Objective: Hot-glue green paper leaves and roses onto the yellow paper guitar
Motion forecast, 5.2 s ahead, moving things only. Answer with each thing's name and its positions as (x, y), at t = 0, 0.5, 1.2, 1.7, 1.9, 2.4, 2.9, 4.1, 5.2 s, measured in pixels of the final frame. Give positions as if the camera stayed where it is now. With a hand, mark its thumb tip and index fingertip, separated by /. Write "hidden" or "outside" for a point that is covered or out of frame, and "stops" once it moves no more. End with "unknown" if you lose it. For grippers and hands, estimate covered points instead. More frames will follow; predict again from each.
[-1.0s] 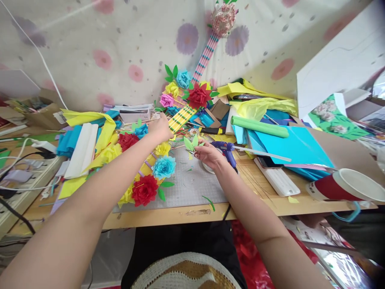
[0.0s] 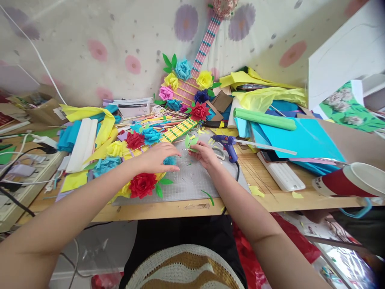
light green paper leaf sprig: (191, 143) (186, 150) (181, 155) (179, 155) (177, 155) stops
left hand: (178, 168)/(181, 158) (166, 173)/(172, 167) (163, 172)/(171, 169) (163, 172)/(170, 170) (164, 171)/(170, 170) (155, 161)/(165, 152) (152, 158)/(163, 142) (145, 160)/(158, 141) (148, 161)/(162, 143)
right hand: (190, 146)/(195, 145) (184, 151)/(188, 149) (176, 155)/(182, 152) (174, 155)/(180, 151) (172, 154)/(178, 151) stops

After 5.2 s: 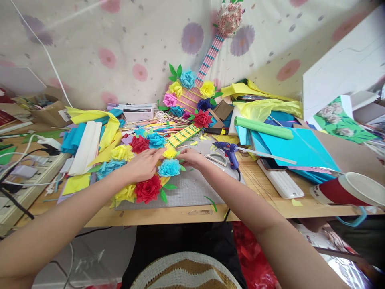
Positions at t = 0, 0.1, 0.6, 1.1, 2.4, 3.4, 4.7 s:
left hand: (153, 165)/(167, 148) (153, 165)/(166, 148) (152, 162)/(164, 146) (154, 162)/(166, 147) (153, 162)/(166, 148) (153, 159)/(165, 149) (169, 162)/(170, 156)
right hand: (174, 159)/(180, 156) (176, 158)/(182, 154) (189, 157)/(194, 152) (180, 159)/(188, 152) (188, 158)/(184, 150) (193, 160)/(189, 152) (230, 162)/(242, 168)

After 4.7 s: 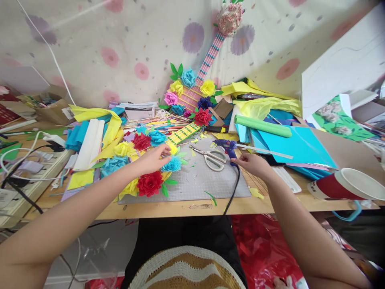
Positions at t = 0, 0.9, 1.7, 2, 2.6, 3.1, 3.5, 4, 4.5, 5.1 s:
blue hot glue gun: (229, 147) (230, 143) (194, 146) (190, 146) (187, 146) (187, 146) (186, 146) (189, 147) stops
left hand: (171, 158)/(171, 152) (174, 161)/(173, 149) (175, 175)/(179, 166) (175, 175)/(178, 166) (173, 172)/(176, 163) (173, 173)/(175, 164) stops
right hand: (230, 159)/(241, 164) (224, 147)/(227, 149) (190, 154)/(194, 154) (187, 153)/(191, 153) (184, 154)/(187, 152) (183, 154)/(187, 153) (183, 156)/(186, 153) (185, 157)/(189, 154) stops

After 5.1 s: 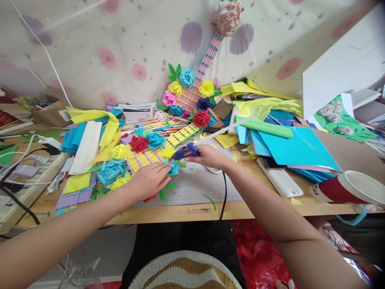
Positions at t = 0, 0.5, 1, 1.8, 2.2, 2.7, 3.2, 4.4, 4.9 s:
blue hot glue gun: (188, 150) (188, 151) (190, 151) (230, 143) (227, 146) (227, 148) (230, 149) stops
left hand: (170, 178)/(173, 170) (170, 179)/(172, 173) (171, 179)/(172, 174) (157, 156)/(161, 147) (164, 167)/(174, 156) (149, 148)/(156, 135) (119, 133)/(119, 124) (189, 144)/(181, 129) (182, 146)/(177, 136)
right hand: (184, 160)/(186, 157) (184, 161)/(186, 159) (186, 160)/(188, 158) (221, 147)/(222, 150) (221, 150)/(225, 151) (222, 152)/(227, 153) (214, 160)/(217, 161) (179, 147)/(184, 146) (193, 149)/(195, 146)

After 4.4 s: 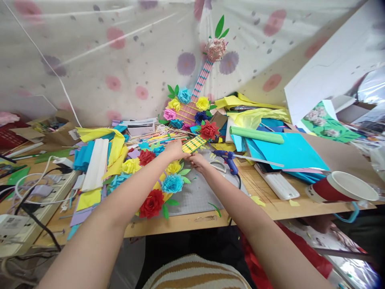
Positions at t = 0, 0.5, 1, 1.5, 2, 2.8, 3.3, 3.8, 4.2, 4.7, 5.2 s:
yellow paper guitar with roses: (156, 169) (153, 170) (145, 161) (146, 161) (162, 151) (159, 159) (157, 164) (154, 161) (153, 159) (149, 149) (144, 155)
light green paper leaf sprig: (184, 173) (181, 176) (184, 169) (189, 161) (195, 150) (184, 148) (181, 150) (175, 145) (170, 141) (154, 127) (137, 141)
left hand: (192, 155)/(183, 142) (185, 157)/(180, 148) (177, 151)/(178, 146) (178, 153)/(179, 146) (193, 120)/(179, 111) (166, 130)/(151, 126) (147, 135)/(147, 133) unknown
right hand: (183, 158)/(187, 157) (195, 160)/(197, 156) (211, 161)/(212, 152) (202, 170)/(200, 167) (196, 153)/(191, 156) (196, 153)/(189, 159) (192, 157)/(188, 160) (190, 166)/(191, 163) (207, 154)/(208, 154) (198, 158)/(192, 154) (193, 157)/(192, 151)

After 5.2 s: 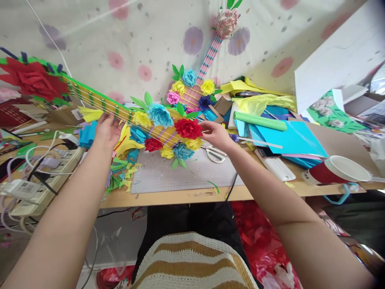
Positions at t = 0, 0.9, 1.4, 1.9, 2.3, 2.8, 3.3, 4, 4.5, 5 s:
yellow paper guitar with roses: (147, 129) (148, 132) (148, 134) (143, 124) (140, 116) (147, 124) (148, 126) (144, 120) (150, 130) (150, 130)
light green paper leaf sprig: (144, 102) (146, 146) (143, 150) (126, 132) (113, 122) (133, 131) (130, 133) (122, 107) (142, 121) (142, 121)
left hand: (115, 115)/(109, 113) (118, 131)/(114, 127) (108, 135)/(110, 134) (104, 127)/(109, 129) (102, 124)/(112, 128) (102, 128)/(108, 130) (109, 128)/(115, 130) (104, 110)/(113, 115) (113, 123)/(116, 127) (112, 122)/(116, 126)
right hand: (195, 134)/(194, 129) (199, 142)/(192, 134) (206, 145)/(203, 133) (205, 142)/(203, 134) (198, 142)/(201, 134) (197, 148)/(198, 144) (197, 149)/(197, 144) (207, 131)/(207, 130) (178, 134)/(177, 137) (181, 134)/(179, 139)

